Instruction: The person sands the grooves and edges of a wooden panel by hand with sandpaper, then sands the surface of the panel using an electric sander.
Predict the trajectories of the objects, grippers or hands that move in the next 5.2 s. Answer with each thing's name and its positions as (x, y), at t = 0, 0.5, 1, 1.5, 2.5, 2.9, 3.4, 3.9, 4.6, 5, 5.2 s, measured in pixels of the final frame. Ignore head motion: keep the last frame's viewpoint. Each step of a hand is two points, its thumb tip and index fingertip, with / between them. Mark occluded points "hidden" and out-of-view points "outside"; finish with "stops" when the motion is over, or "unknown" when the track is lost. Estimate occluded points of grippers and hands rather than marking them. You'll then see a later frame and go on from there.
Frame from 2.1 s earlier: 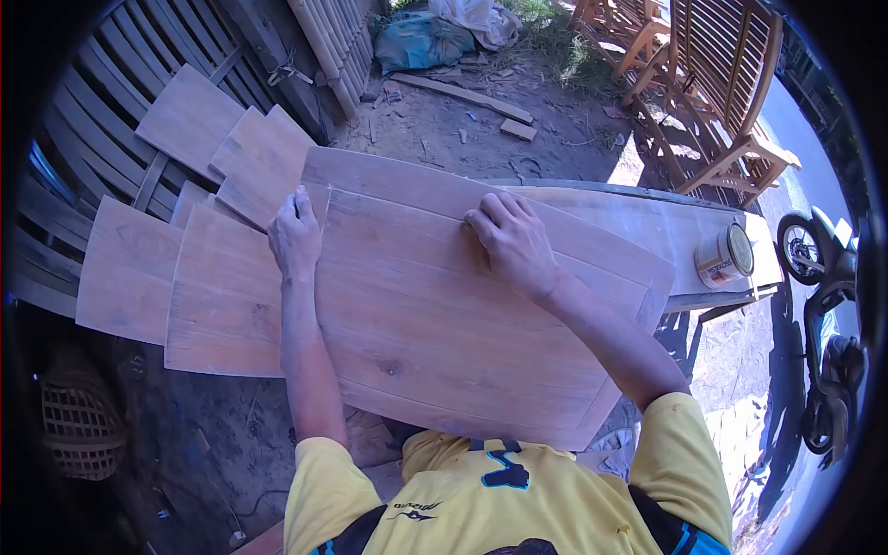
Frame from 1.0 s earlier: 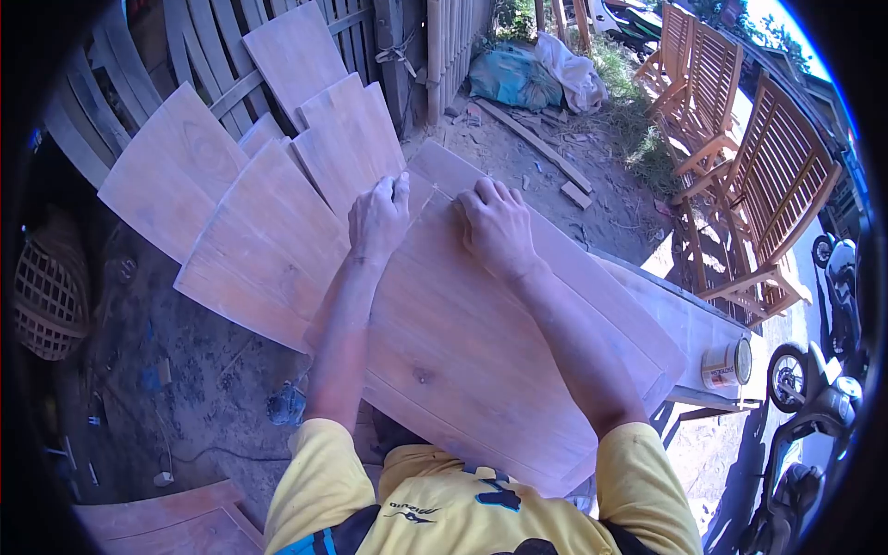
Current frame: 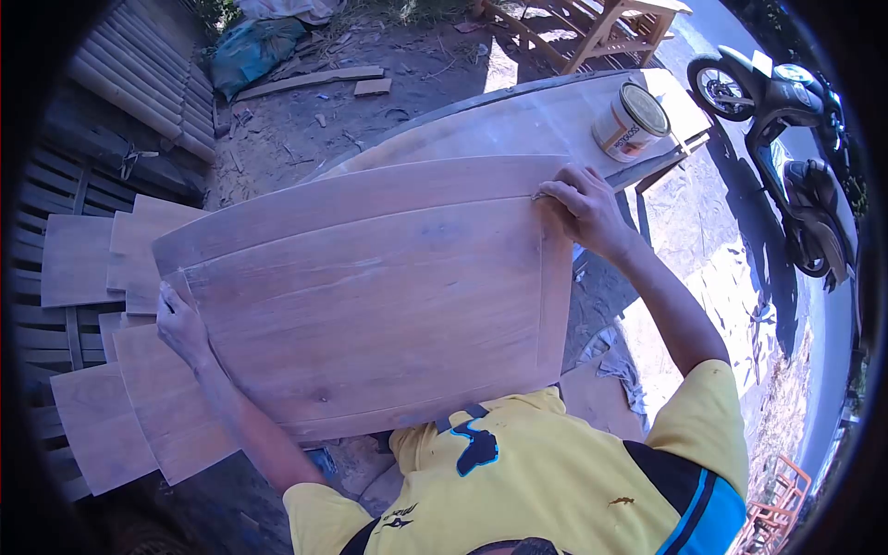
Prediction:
large framed wooden panel: (382, 298) (388, 290) (386, 293) (382, 294) (341, 297) (311, 325) (308, 326) (342, 303) (373, 299) (382, 295) (382, 293)
small folded piece of sandpaper: (538, 197) (519, 199) (547, 228) (550, 217) (306, 237) (260, 250) (212, 265) (347, 225) (566, 190) (546, 241) (546, 223)
left hand: (165, 282)/(167, 280) (161, 281)/(167, 281) (164, 284)/(164, 282) (164, 282)/(167, 281) (164, 283)/(175, 287) (162, 286)/(178, 292) (162, 288)/(177, 297) (165, 283)/(179, 291) (164, 282)/(169, 281) stops
right hand: (555, 201)/(547, 187) (535, 211)/(527, 195) (545, 222)/(552, 220) (545, 216)/(547, 210) (327, 238)/(305, 229) (193, 274)/(181, 271) (219, 265)/(213, 260) (250, 251)/(242, 247) (568, 199)/(568, 190) (542, 236)/(549, 234) (541, 223)/(548, 221)

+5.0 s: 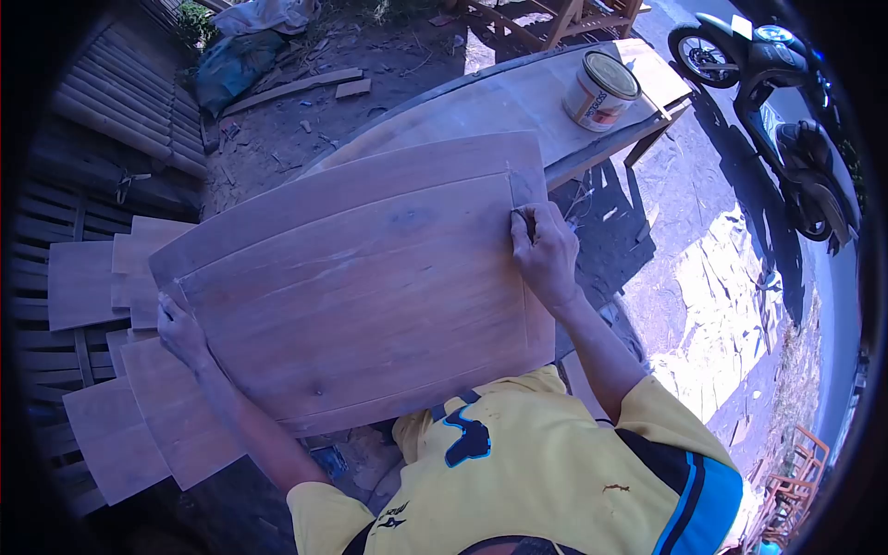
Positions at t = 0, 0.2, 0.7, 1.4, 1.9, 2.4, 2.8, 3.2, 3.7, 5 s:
large framed wooden panel: (372, 287) (372, 285) (367, 291) (319, 272) (327, 294) (319, 327) (314, 334) (296, 352) (301, 350) (302, 342)
small folded piece of sandpaper: (520, 216) (519, 198) hidden hidden hidden hidden (373, 424) (363, 439) (321, 434) (254, 408)
left hand: (163, 293)/(169, 293) (162, 293)/(166, 292) (171, 297)/(186, 291) (219, 426)/(231, 408) (243, 425)/(260, 413) (280, 438)/(290, 413) (279, 427)/(288, 396) (281, 426)/(294, 394) (287, 421)/(297, 386) (301, 422)/(307, 383)
right hand: (516, 211)/(523, 209) (514, 198)/(520, 196) (557, 276)/(556, 280) (385, 40)/(396, 36) (458, 96)/(460, 97) (431, 207)/(429, 197) (370, 428)/(365, 418) (366, 436)/(356, 435) (327, 433)/(319, 431) (253, 409)/(256, 402)

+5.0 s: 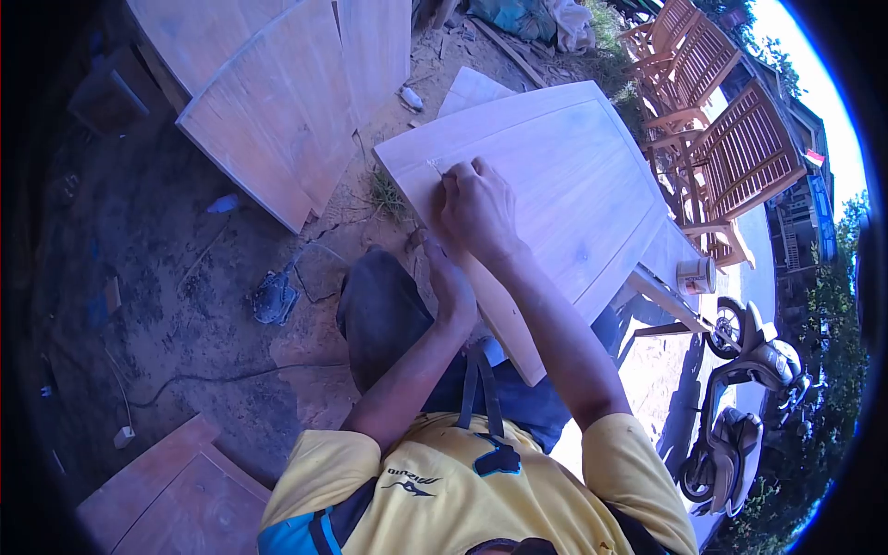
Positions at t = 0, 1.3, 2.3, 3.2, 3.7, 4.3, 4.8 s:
small folded piece of sandpaper: (445, 178) (511, 279) (540, 315) (455, 177) (436, 153) (573, 269) (531, 302)
left hand: (424, 236)/(453, 221) (414, 227)/(430, 215) (421, 220)/(428, 209) (420, 221)/(449, 211) (420, 221)/(448, 210) (452, 220)/(444, 208) (459, 227)/(473, 221)
right hand: (451, 178)/(453, 178) (517, 280)/(518, 275) (545, 323)/(549, 317) (463, 184)/(465, 185) (449, 155)/(450, 154) (570, 271)/(573, 257) (532, 305)/(539, 298)

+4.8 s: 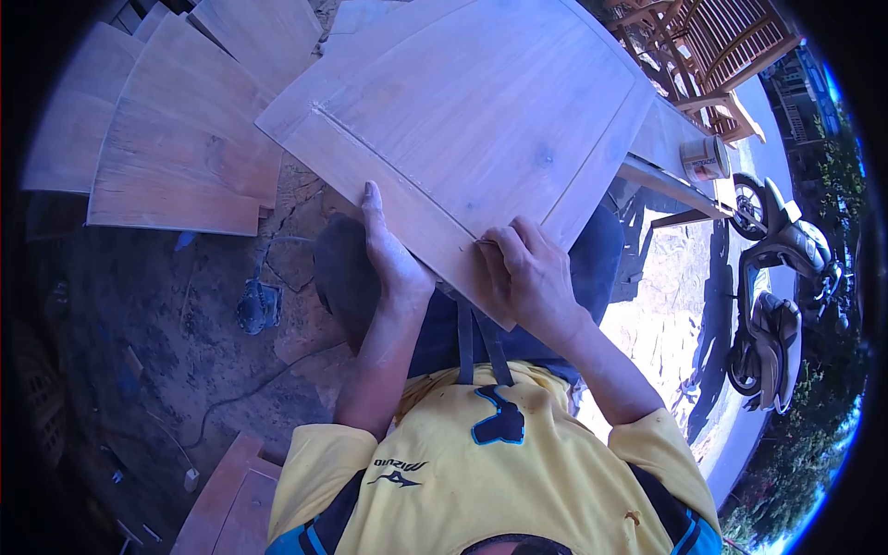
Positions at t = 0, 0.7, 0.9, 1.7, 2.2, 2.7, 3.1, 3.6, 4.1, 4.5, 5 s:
small folded piece of sandpaper: (484, 244) (366, 147) (451, 216) (488, 186) (584, 179) (610, 220) (615, 241) (594, 226) (571, 219) (531, 250) (570, 242)
left hand: (365, 187)/(392, 167) (356, 189)/(393, 156) (358, 191)/(399, 165) (414, 226)/(392, 196) (497, 508)/(546, 495) (489, 341)/(506, 278) (392, 182)/(349, 116) (371, 144)/(333, 85) (301, 127)/(271, 103) (356, 230)/(341, 218) (438, 241)/(438, 217)
right hand: (489, 247)/(492, 237) (385, 158)/(389, 150) (455, 215)/(455, 205) (489, 138)/(475, 143) (589, 180)/(580, 176) (617, 225)/(610, 219) (633, 224)/(612, 211) (608, 218)/(590, 209) (571, 212)/(565, 198) (530, 253)/(529, 239) (578, 243)/(580, 230)

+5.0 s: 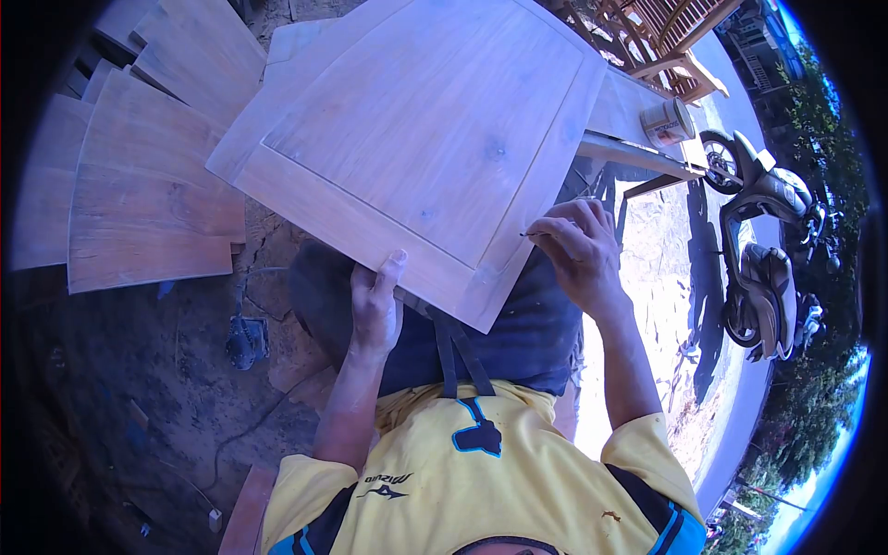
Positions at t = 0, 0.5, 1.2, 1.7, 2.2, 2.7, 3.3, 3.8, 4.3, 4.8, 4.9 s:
large framed wooden panel: (430, 125) (430, 136) (473, 114) (461, 115) (468, 120) (455, 126) (445, 123) (464, 124) (464, 112) stops
small folded piece of sandpaper: (531, 234) (479, 256) (461, 269) (486, 230) (566, 106) (507, 208) (474, 254) (475, 244) (549, 129) (576, 79) (585, 67)
left hand: (398, 255)/(396, 230) (358, 239)/(370, 215) (358, 236)/(369, 203) (347, 237)/(353, 212) (353, 232)/(354, 210) (352, 234)/(359, 207) (349, 237)/(362, 203) (351, 237)/(365, 197) (347, 238)/(355, 206) stops
right hand: (540, 234)/(540, 221) (500, 246)/(475, 250) (480, 263)/(463, 263) (499, 226)/(490, 223) (571, 103)/(569, 100) (514, 200)/(507, 195) (487, 245)/(475, 246) (487, 236)/(475, 235) (554, 127)/(547, 122) (583, 76)/(581, 75) (591, 65)/(585, 64)

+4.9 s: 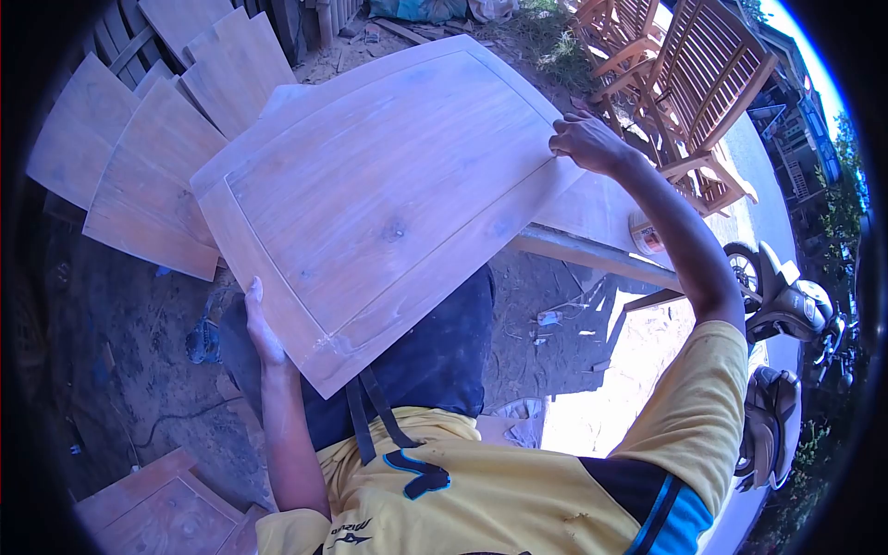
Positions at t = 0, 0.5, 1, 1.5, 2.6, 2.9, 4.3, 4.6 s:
large framed wooden panel: (386, 187) (390, 193) (379, 197) (355, 208) (314, 202) (310, 200) (356, 209) (376, 204)
small folded piece of sandpaper: (556, 154) (567, 144) (548, 155) (401, 243) (294, 259) (276, 263) (342, 330) (446, 241)
right hand: (563, 152)/(558, 151) (576, 139)/(568, 140) (561, 152)/(549, 151) (397, 270)/(390, 262) (226, 176)/(236, 176) (274, 261)/(278, 259) (364, 330)/(348, 323) (469, 234)/(459, 229)

